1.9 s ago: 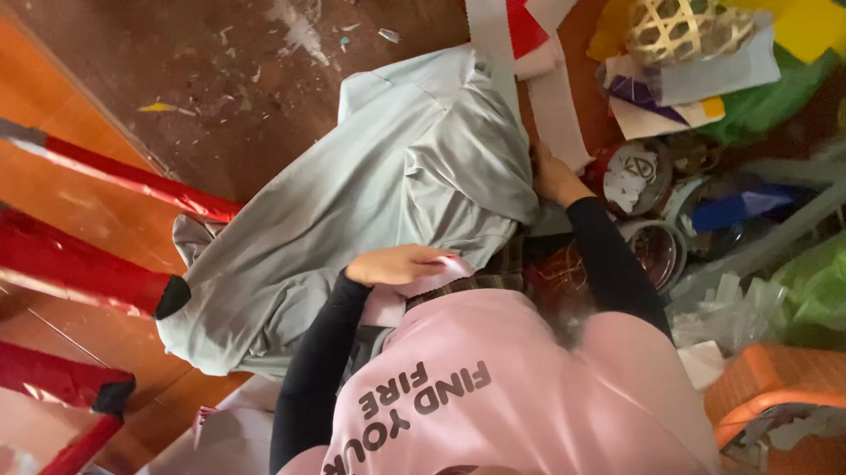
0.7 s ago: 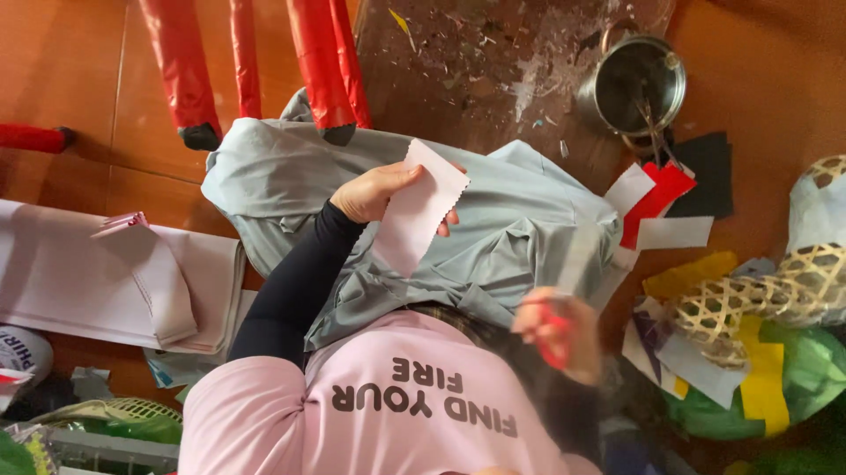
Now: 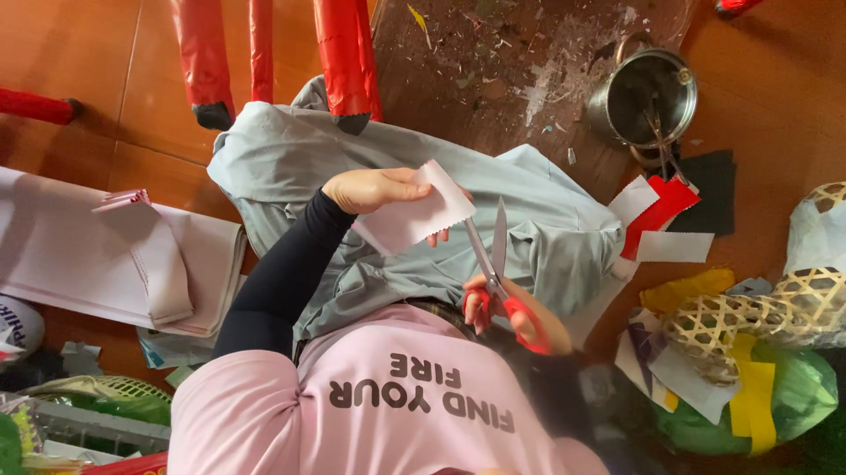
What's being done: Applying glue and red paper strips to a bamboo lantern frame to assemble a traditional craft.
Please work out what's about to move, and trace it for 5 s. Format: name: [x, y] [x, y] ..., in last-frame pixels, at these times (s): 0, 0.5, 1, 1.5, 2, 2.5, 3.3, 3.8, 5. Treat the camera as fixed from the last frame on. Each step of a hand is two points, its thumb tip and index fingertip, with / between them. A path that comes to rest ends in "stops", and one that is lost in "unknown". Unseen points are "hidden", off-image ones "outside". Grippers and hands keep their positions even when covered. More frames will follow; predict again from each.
red-handled scissors: [496, 284] [499, 253] [536, 202] [439, 278] [445, 293] [488, 267] [558, 131] [594, 124] [594, 124]
stack of red-and-white paper strips: [415, 211] [405, 208] [461, 213] [455, 175] [434, 193] [432, 183] [480, 164] [544, 115] [505, 64]
left hand: [426, 183]/[466, 197] [441, 208]/[447, 228] [445, 187]/[459, 143] [432, 157]/[465, 156] [427, 154]/[443, 163] [420, 153]/[441, 170] [445, 147]/[462, 150] [477, 146]/[485, 156] [446, 115]/[442, 102]
right hand: [520, 317]/[468, 289] [505, 271]/[474, 264] [499, 203]/[524, 185] [437, 276]/[430, 258] [431, 301]/[427, 273] [483, 288]/[470, 263] [556, 132]/[562, 133] [506, 84]/[501, 98] [536, 149]/[545, 155]

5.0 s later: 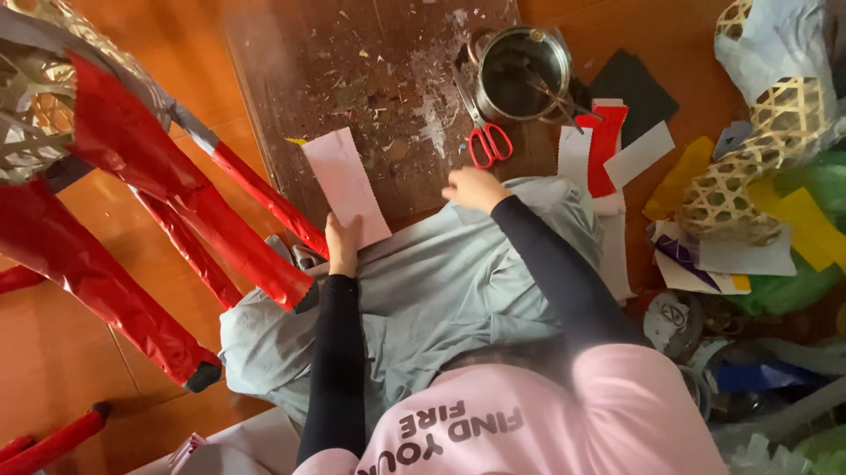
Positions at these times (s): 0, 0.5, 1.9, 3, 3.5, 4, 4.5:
glue brush stick: hidden [546, 99] [344, 185] [399, 248] [389, 209] [342, 187] [370, 180]
stack of red-and-white paper strips: [346, 187] [344, 187] [313, 198] stops
red paper strip with white back: hidden hidden [341, 185] [351, 188] [351, 186] [361, 211] [362, 211]
left hand: [359, 215]/[350, 207] [334, 209]/[327, 203] [347, 211]/[357, 206] [350, 213]/[359, 207] [357, 222]/[368, 215] [370, 244]/[380, 232] [369, 244]/[379, 232]
right hand: [445, 191]/[457, 188] [563, 139]/[557, 114] [385, 202]/[369, 191] [428, 270]/[413, 255] [428, 238]/[415, 222] [382, 211]/[366, 198] [401, 211]/[388, 195]

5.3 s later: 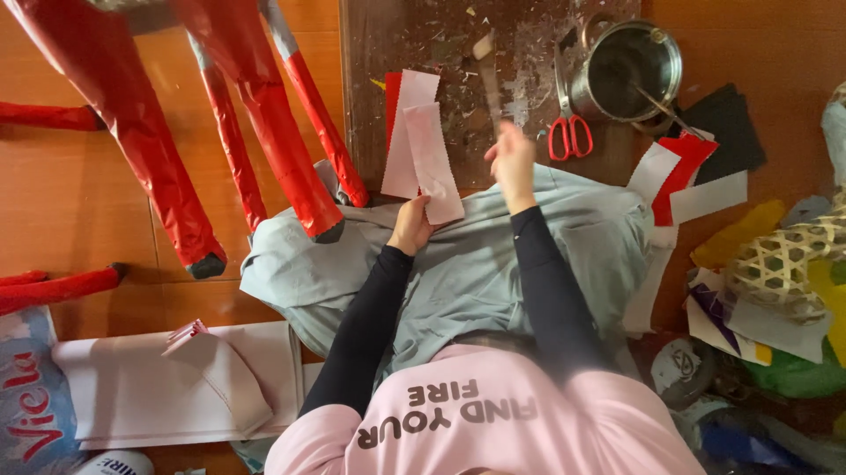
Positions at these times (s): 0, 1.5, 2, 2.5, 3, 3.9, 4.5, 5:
glue brush stick: [493, 90] hidden hidden hidden hidden [660, 93] [660, 93] [587, 78]
stack of red-and-white paper strips: [400, 132] [400, 132] [400, 132] [400, 132] [400, 132] [401, 118] [406, 118] [408, 106]
red paper strip with white back: [432, 162] [213, 153] outside outside [125, 13] outside stops
left hand: [430, 196]/[441, 188] [87, 212]/[68, 202] outside/[15, 42] outside/[11, 21] outside/[63, 1] [391, 166]/[389, 160] [394, 164]/[384, 162] [391, 153]/[384, 151]
right hand: [501, 134]/[495, 123] [356, 97]/[339, 88] outside outside outside [538, 90]/[538, 93] [577, 128]/[588, 107] [570, 123]/[571, 107]

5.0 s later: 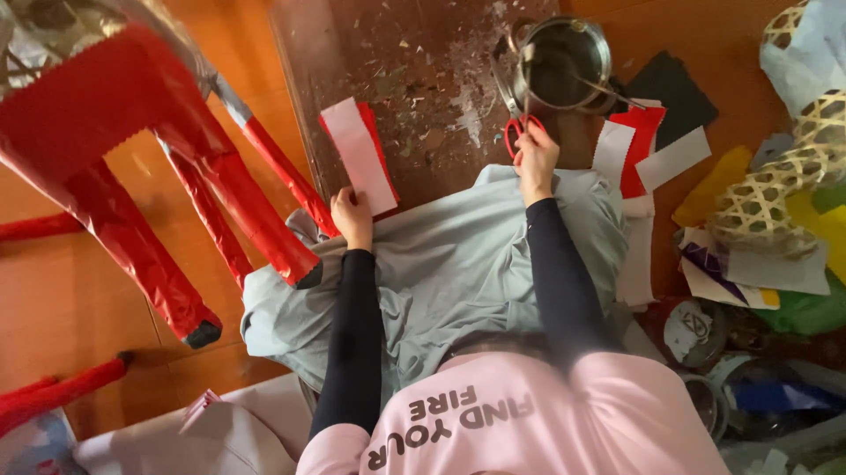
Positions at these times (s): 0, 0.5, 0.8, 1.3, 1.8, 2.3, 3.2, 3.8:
red-handled scissors: [516, 115] [516, 115] [516, 115] [516, 115] [513, 113] [501, 127] [428, 197] [429, 201]
glue brush stick: [527, 90] [380, 150] [342, 131] [555, 68] [578, 95] stops
left hand: [361, 193]/[354, 193] [364, 191]/[365, 183] [364, 193]/[364, 184] [354, 179]/[367, 182] [341, 180]/[357, 187] [342, 181]/[359, 178] [351, 181]/[367, 189] [359, 181]/[373, 193]
right hand: [519, 134]/[517, 120] [413, 171]/[401, 154] [378, 149]/[359, 138] [556, 90]/[552, 86] [512, 147]/[515, 110] [483, 150]/[490, 132] [421, 224]/[422, 196] [426, 223]/[425, 200]

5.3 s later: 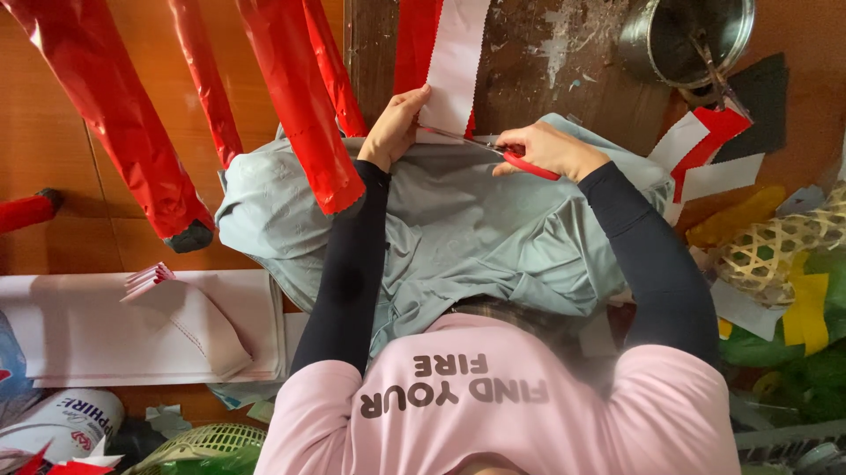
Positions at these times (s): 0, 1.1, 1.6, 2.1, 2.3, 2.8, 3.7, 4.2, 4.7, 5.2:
red-handled scissors: [500, 150] [568, 70] stops
glue brush stick: [714, 73] hidden [662, 51] [616, 42] [487, 102] [458, 132] [418, 3] outside [517, 86] [653, 109]
red paper strip with white back: [455, 66] [405, 35] [410, 36] [405, 28] [410, 32] [410, 40] [404, 39] [404, 46] [406, 38] [435, 87]
left hand: [426, 84]/[435, 100] [397, 83]/[408, 73] [397, 83]/[409, 69] [401, 85]/[408, 70] [405, 79]/[413, 62] [404, 74]/[410, 61] [404, 95]/[408, 67] [402, 95]/[409, 73] [405, 85]/[413, 60] [413, 108]/[424, 81]
right hand: [495, 178]/[500, 152] [705, 52]/[715, 49] [651, 97]/[664, 77] [604, 96]/[592, 88] [522, 155]/[510, 130] [484, 177]/[477, 152] [433, 51]/[433, 24] [459, 36]/[457, 17] [539, 151]/[538, 121] [517, 122]/[505, 113]

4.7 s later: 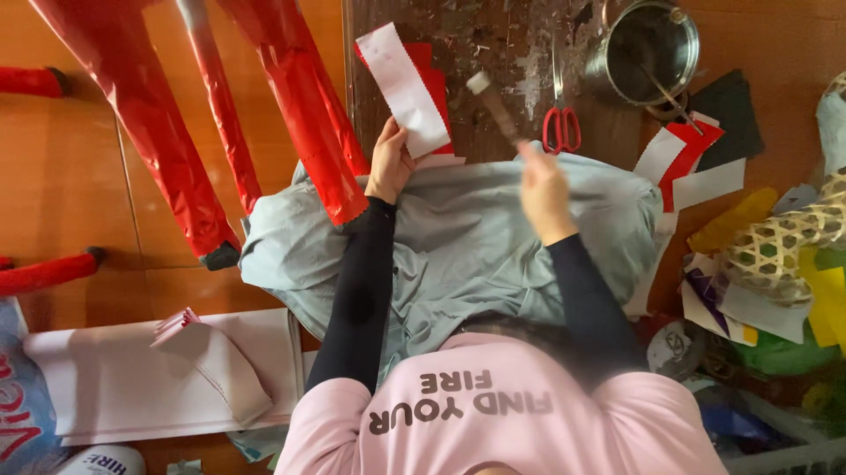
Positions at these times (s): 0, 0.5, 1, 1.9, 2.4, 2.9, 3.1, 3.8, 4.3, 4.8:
glue brush stick: [500, 115] [612, 110] stops
red paper strip with white back: [402, 90] [429, 124] [392, 209] outside outside outside outside outside hidden hidden
curled red-and-white paper strip: hidden hidden hidden [422, 192] [422, 192] [422, 192] [422, 192] [422, 192] [422, 192] [432, 174]
left hand: [405, 128]/[409, 107] [412, 143]/[420, 120] [402, 220]/[383, 198] outside outside outside outside outside [71, 115]/[113, 87] [381, 194]/[392, 182]
right hand: [528, 168]/[522, 142] [500, 140]/[487, 131] [427, 217]/[422, 215] outside outside outside outside outside [371, 63]/[367, 13] [460, 150]/[461, 136]

